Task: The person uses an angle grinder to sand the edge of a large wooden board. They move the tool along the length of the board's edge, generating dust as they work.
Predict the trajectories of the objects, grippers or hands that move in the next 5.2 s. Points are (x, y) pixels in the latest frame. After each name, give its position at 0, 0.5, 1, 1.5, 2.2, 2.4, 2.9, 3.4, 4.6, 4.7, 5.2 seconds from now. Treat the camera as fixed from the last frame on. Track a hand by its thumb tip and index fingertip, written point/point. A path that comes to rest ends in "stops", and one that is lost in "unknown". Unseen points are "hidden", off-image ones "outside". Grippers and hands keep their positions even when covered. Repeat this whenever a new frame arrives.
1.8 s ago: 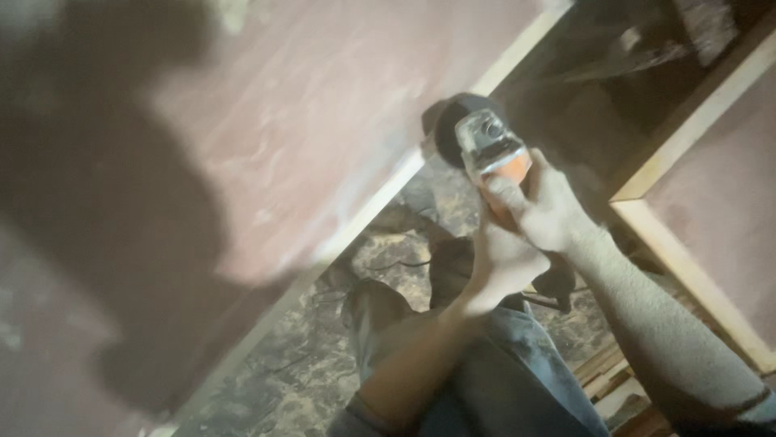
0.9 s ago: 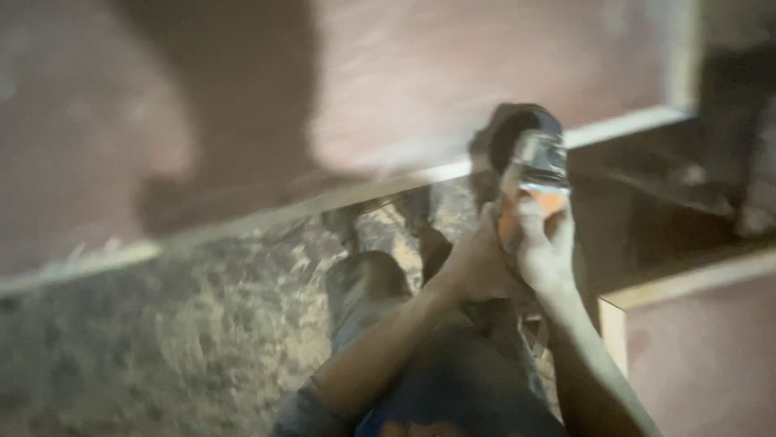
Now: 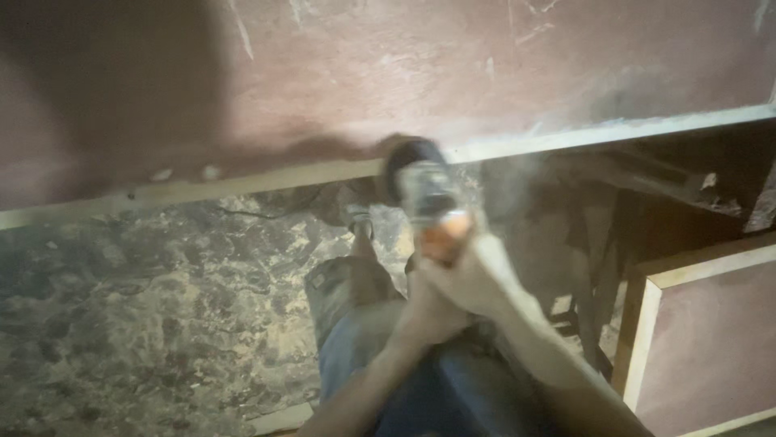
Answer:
orange and grey angle grinder: (434, 212) (584, 194) (577, 173) (371, 200) (405, 214) (406, 215) (457, 214) (591, 187) (573, 189) (599, 186) (718, 166)
left hand: (481, 297)/(473, 269) (584, 289)/(566, 242) (557, 278)/(524, 205) (397, 306)/(375, 246) (418, 313)/(415, 286) (408, 318)/(407, 288) (471, 311)/(465, 278) (573, 287)/(561, 252) (559, 282)/(546, 226) (578, 277)/(563, 224) (673, 257)/(660, 199)
right hand: (425, 260)/(463, 211) (559, 235)/(574, 199) (547, 214)/(549, 193) (345, 250)/(385, 206) (371, 266)/(395, 221) (367, 264)/(387, 222) (429, 263)/(447, 215) (559, 236)/(562, 208) (541, 228)/(549, 197) (563, 224)/(574, 194) (677, 206)/(677, 183)

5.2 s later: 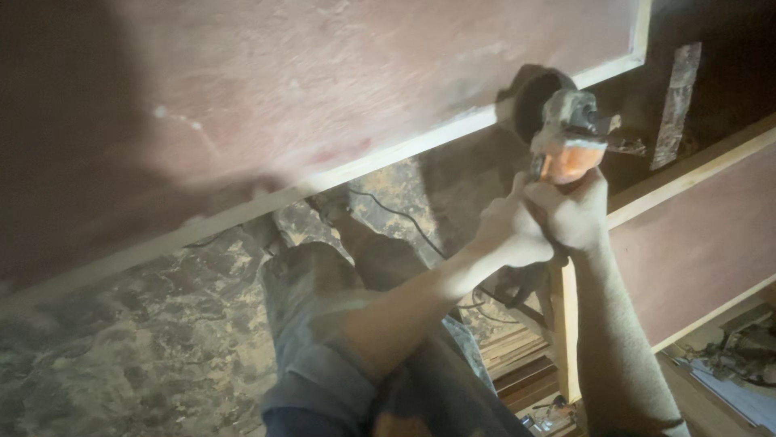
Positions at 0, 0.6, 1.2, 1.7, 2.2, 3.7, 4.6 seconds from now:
orange and grey angle grinder: (570, 141) (482, 176) (660, 107) (610, 111) (531, 140) (611, 122) (623, 105)
left hand: (544, 245)/(528, 181) (505, 272)/(487, 207) (649, 208)/(630, 151) (612, 212)/(586, 157) (550, 242)/(529, 196) (616, 219)/(590, 168) (611, 206)/(587, 150)
right hand: (539, 191)/(536, 166) (473, 222)/(490, 173) (631, 152)/(644, 115) (588, 155)/(604, 119) (514, 189)/(522, 148) (590, 167)/(598, 138) (597, 151)/(602, 124)

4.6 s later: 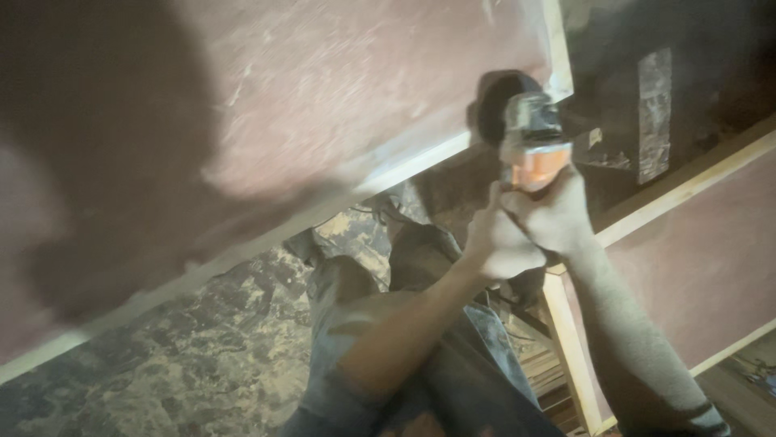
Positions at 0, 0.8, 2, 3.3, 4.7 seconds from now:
orange and grey angle grinder: (537, 146) (373, 230) (586, 129) (482, 192) (515, 175)
left hand: (542, 249)/(517, 189) (435, 326)/(399, 267) (576, 231)/(554, 184) (511, 286)/(492, 233) (528, 274)/(506, 216)
right hand: (515, 195)/(515, 168) (362, 281)/(382, 227) (554, 178)/(552, 158) (471, 241)/(478, 199) (496, 222)/(507, 183)

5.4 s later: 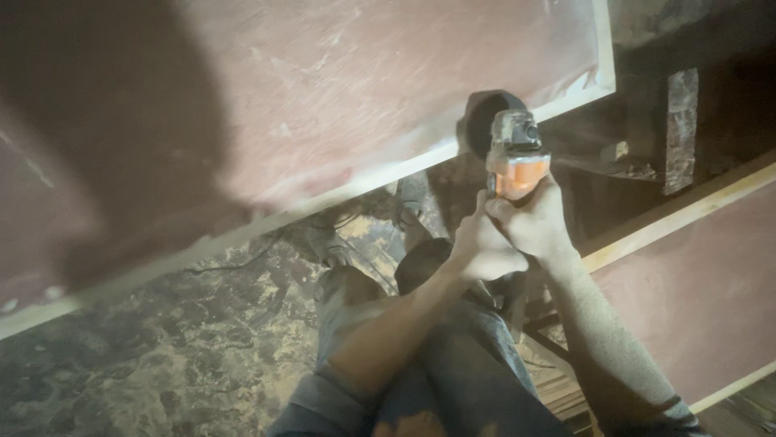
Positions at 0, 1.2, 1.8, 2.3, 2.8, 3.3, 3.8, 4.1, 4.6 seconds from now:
orange and grey angle grinder: (518, 157) (573, 138) (428, 195) (589, 148) (554, 160) (693, 115) (632, 201) (573, 251) (467, 392)
left hand: (525, 258)/(495, 201) (569, 233)/(544, 183) (494, 276)/(481, 225) (596, 240)/(581, 189) (614, 236)/(593, 178) (665, 212)/(636, 151) (446, 185)/(451, 147) (304, 237)/(288, 198) (30, 342)/outside
right hand: (497, 202)/(500, 173) (549, 183)/(555, 154) (429, 235)/(455, 193) (566, 185)/(587, 151) (548, 189)/(564, 157) (646, 150)/(661, 129) (610, 221)/(611, 200) (548, 275)/(557, 248) (443, 409)/(446, 382)

